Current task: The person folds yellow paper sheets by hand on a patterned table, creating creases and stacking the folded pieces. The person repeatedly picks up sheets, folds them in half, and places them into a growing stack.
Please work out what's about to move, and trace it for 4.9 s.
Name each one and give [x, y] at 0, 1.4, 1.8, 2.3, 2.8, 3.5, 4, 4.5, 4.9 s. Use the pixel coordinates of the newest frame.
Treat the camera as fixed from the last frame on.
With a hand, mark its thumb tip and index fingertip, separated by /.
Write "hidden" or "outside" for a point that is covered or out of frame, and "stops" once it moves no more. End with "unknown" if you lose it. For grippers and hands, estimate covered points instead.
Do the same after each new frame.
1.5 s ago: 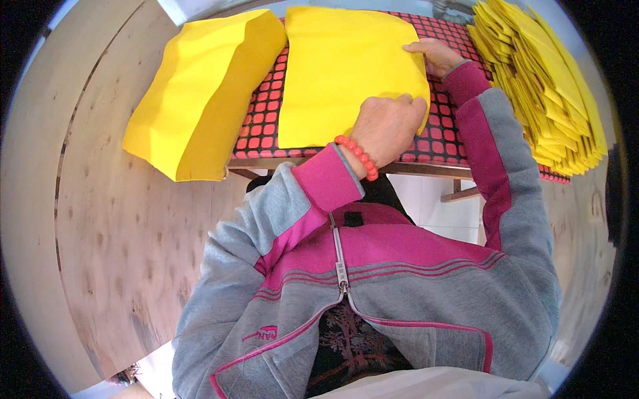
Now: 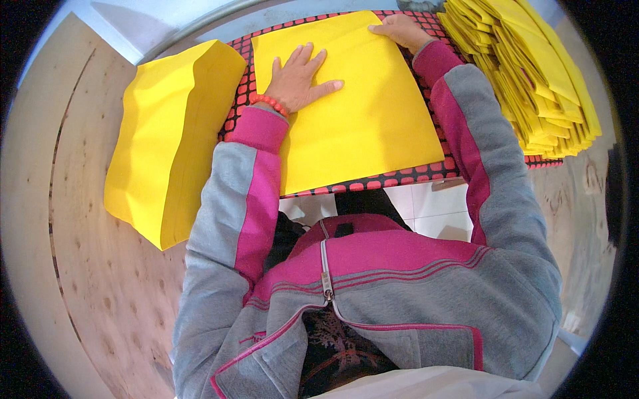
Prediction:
yellow paper sheet: [347, 102] [353, 96] [357, 96] [357, 94] [361, 92] [364, 92] [371, 91] [373, 89] [367, 95]
left hand: [339, 88]/[320, 51] [330, 100]/[315, 63] [331, 98]/[313, 59] [338, 103]/[340, 68] [339, 106]/[339, 73] [336, 95]/[324, 66] [338, 99]/[329, 68] stops
right hand: [368, 31]/[373, 29] [396, 39]/[405, 47] [392, 36]/[398, 36] [404, 63]/[409, 62] [398, 28]/[404, 39] [405, 27]/[403, 36] [409, 35]/[412, 42] [440, 64]/[442, 77] [436, 74]/[436, 71]

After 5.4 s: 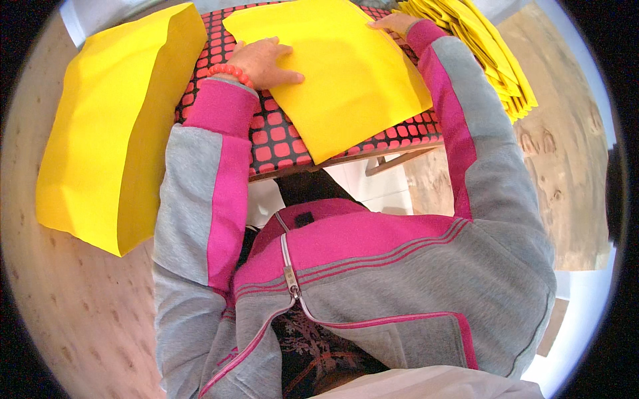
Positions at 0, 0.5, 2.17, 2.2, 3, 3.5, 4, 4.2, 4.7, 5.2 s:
yellow paper sheet: [329, 72] [327, 74] [324, 89] [325, 90] [336, 94] [325, 82] [316, 79] [317, 79] [319, 77] [309, 79]
left hand: [299, 80]/[286, 50] [293, 81]/[282, 56] [283, 132]/[280, 127] [280, 132]/[278, 127] [289, 136]/[290, 138] [223, 130]/[226, 120] [213, 106]/[214, 98] [208, 106]/[205, 109] stops
right hand: [366, 26]/[368, 31] [353, 21]/[356, 23] [382, 105]/[374, 99] [383, 110]/[375, 104] [349, 153]/[351, 127] [411, 118]/[407, 106] [403, 81]/[403, 79] [402, 78]/[404, 80] [396, 74]/[403, 62] [398, 75]/[402, 67]

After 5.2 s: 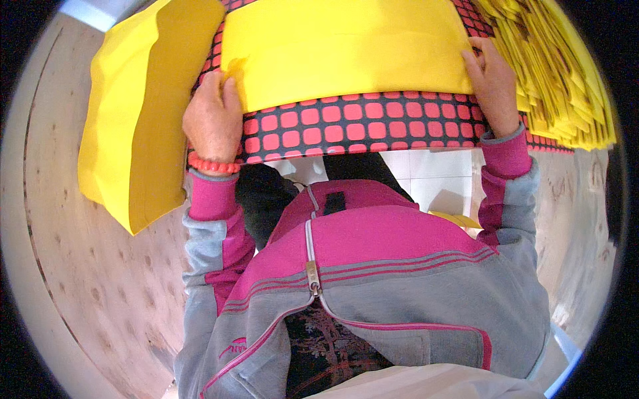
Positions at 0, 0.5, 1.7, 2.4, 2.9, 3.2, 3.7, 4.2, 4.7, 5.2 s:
yellow paper sheet: [344, 48] [353, 46] [358, 42] [361, 47] [345, 47] [350, 46] [358, 39] [364, 28] [403, 82] [364, 98]
left hand: [231, 80]/[223, 82] [257, 78]/[246, 48] [360, 135]/[357, 77] [270, 114]/[240, 72] [358, 135]/[348, 75] [269, 134]/[242, 88] [322, 88]/[346, 52] [294, 57]/[316, 34] [346, 96]/[369, 98] [295, 129]/[312, 105]
right hand: [463, 52]/[469, 41] [461, 51]/[469, 44] [348, 136]/[370, 82] [444, 118]/[481, 88] [389, 128]/[406, 79] [450, 116]/[474, 83] [393, 103]/[408, 60] [460, 90]/[453, 70] [386, 171]/[380, 151] [471, 143]/[489, 100]

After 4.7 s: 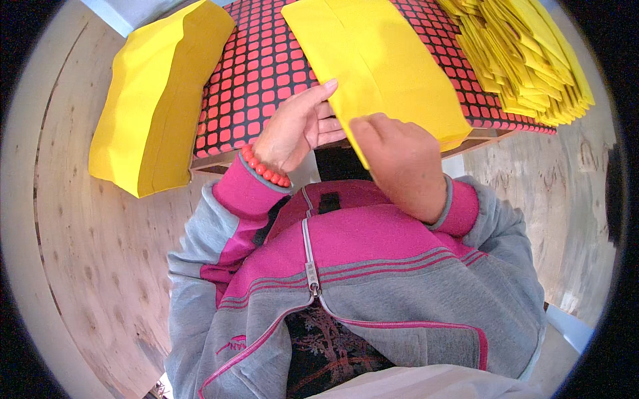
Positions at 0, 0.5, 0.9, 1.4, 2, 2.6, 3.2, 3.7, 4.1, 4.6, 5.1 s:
yellow paper sheet: [374, 70] [346, 89] [349, 125] [342, 76] [338, 81] [339, 65] [336, 61] [327, 62] [328, 64] [337, 59] [331, 63]
left hand: [329, 84]/[350, 89] [289, 114]/[304, 99] [294, 128]/[312, 109] [280, 45]/[286, 32] [254, 144]/[271, 113] [231, 96]/[236, 86] [234, 85]/[231, 88] [238, 84]/[232, 83] [236, 84]/[231, 85] [233, 90]/[231, 90] [234, 91]/[228, 88]
right hand: [367, 145]/[359, 127] [442, 118]/[450, 76] [397, 124]/[392, 114] [332, 115]/[334, 110] [359, 113]/[359, 109] [439, 80]/[443, 76] [436, 59]/[440, 58] [438, 56]/[438, 53] [436, 56]/[437, 50] [436, 52]/[439, 41] [438, 57]/[443, 43]

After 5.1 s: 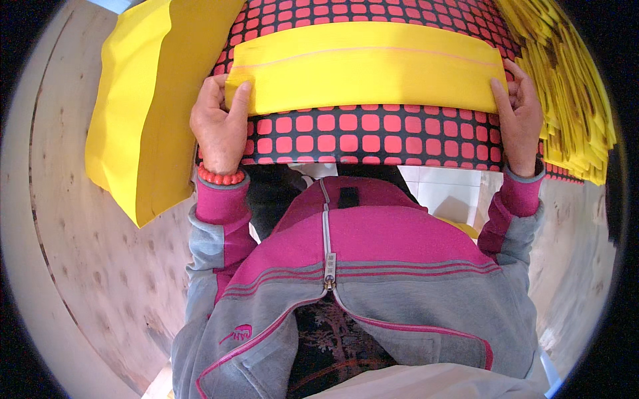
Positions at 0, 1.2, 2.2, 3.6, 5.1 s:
yellow paper sheet: [367, 65] [382, 63] [390, 64] [378, 66] [381, 60]
left hand: [244, 85]/[237, 80] [377, 93]/[379, 48] [381, 99]/[380, 52] [378, 82]/[379, 43] [293, 72]/[265, 35]
right hand: [493, 79]/[501, 63] [491, 85]/[507, 65] [457, 125]/[479, 118] [426, 85]/[437, 47] [474, 64]/[480, 46]

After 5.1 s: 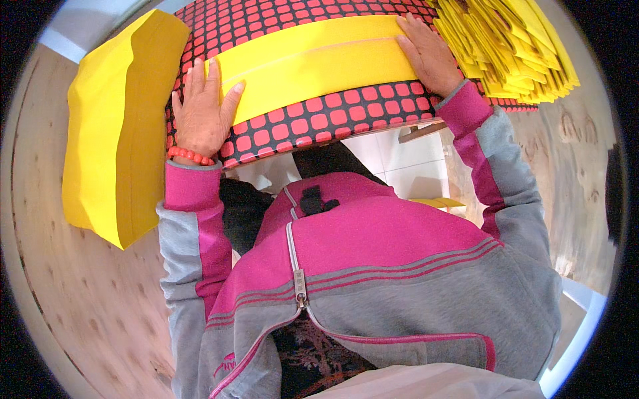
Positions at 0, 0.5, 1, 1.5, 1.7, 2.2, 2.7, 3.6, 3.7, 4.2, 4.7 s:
yellow paper sheet: [315, 60] [303, 62] [305, 61] [304, 59] [310, 57] [315, 89] [323, 116] [257, 21] [261, 24] [277, 64] [276, 68]
left hand: [239, 89]/[209, 62] [327, 61]/[305, 28] [225, 92]/[196, 72] [245, 98]/[218, 69] [255, 126]/[234, 91] [318, 136]/[347, 137] [300, 133]/[322, 114] [244, 35]/[252, 22] [243, 32]/[251, 17] [240, 98]/[224, 77] [295, 133]/[275, 84]
right hand: [398, 40]/[401, 23] [323, 38]/[314, 15] [401, 35]/[400, 16] [387, 36]/[382, 21] [393, 24]/[394, 7] [410, 88]/[415, 82] [311, 47]/[292, 69] outside outside [321, 22]/[311, 32] [259, 72]/[239, 53]

